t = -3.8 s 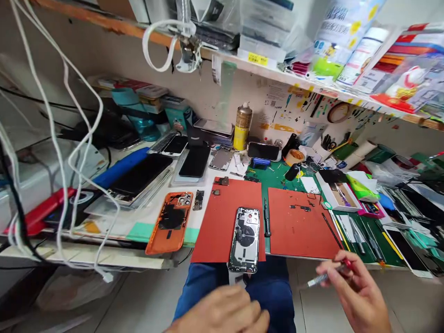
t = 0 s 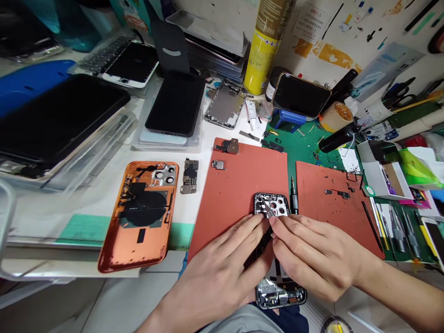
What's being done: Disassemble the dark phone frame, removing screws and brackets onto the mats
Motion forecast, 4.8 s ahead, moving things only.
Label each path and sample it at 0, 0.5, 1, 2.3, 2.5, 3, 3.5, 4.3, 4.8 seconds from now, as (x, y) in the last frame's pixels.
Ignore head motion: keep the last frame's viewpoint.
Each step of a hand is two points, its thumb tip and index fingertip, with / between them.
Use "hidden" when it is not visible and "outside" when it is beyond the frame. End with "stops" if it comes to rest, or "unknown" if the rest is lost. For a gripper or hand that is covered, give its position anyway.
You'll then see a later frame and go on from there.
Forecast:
left hand: (252, 262)/(271, 247) (254, 262)/(270, 243) (260, 269)/(269, 246) (261, 269)/(268, 263) (258, 267)/(269, 260) (249, 266)/(259, 239) (250, 268)/(258, 265) (241, 265)/(254, 270) (246, 265)/(255, 272)
right hand: (293, 268)/(270, 245) (278, 275)/(261, 246) (272, 269)/(259, 245) (268, 264)/(264, 246) (270, 257)/(267, 246) (265, 255)/(269, 253) (266, 257)/(270, 257) (268, 254)/(271, 258) (267, 257)/(266, 251)

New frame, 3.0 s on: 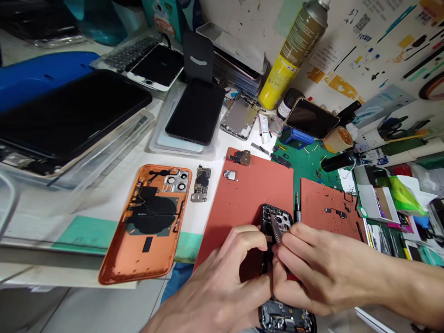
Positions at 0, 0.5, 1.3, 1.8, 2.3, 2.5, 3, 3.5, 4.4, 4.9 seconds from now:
left hand: (257, 282)/(271, 255) (258, 285)/(268, 283) (248, 281)/(263, 288) (255, 281)/(264, 290) (247, 281)/(260, 290) (244, 282)/(259, 288) (244, 284)/(261, 289) (244, 284)/(266, 288) (257, 283)/(269, 285) (252, 283)/(277, 279)
right hand: (276, 273)/(279, 271) (276, 274)/(280, 275) (279, 272)/(282, 276) (278, 275)/(277, 268) (280, 275)/(274, 266) (281, 276)/(272, 266) (282, 274)/(274, 265) (284, 270)/(275, 265) (290, 273)/(278, 263) (288, 274)/(276, 262)

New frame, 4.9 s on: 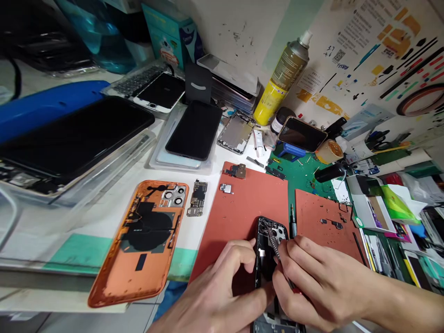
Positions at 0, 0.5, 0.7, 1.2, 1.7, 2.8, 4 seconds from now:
dark phone frame: (275, 278) (274, 278) (275, 279) (274, 276) (275, 278) (259, 265) (259, 265)
silver screwdriver with red cap: (279, 255) (279, 257) (279, 258) (280, 259) (295, 261) (366, 268) (355, 274)
left hand: (248, 301)/(273, 296) (248, 301)/(266, 292) (246, 299)/(274, 289) (248, 299)/(276, 295) (244, 298)/(272, 284) (336, 228)/(330, 238) (310, 197)/(306, 200)
right hand: (283, 290)/(272, 278) (281, 284)/(271, 275) (283, 284)/(270, 277) (286, 280)/(272, 275) (306, 286)/(290, 276) (385, 274)/(369, 271) (366, 274)/(360, 279)

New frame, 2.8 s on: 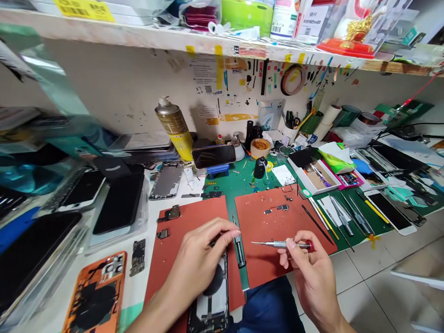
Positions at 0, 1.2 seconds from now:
silver screwdriver with red cap: (283, 244) (290, 251)
left hand: (235, 229)/(238, 238) (251, 199)/(253, 203)
right hand: (290, 243)/(293, 244) (296, 247)/(300, 252)

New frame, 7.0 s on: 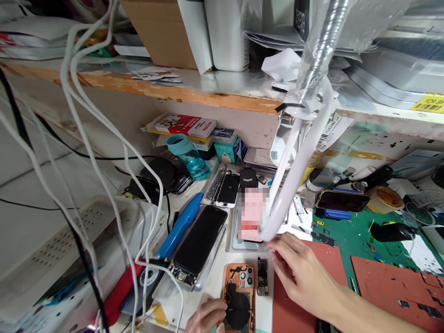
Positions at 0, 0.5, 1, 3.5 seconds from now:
dark phone frame: (329, 327) (329, 327) outside hidden

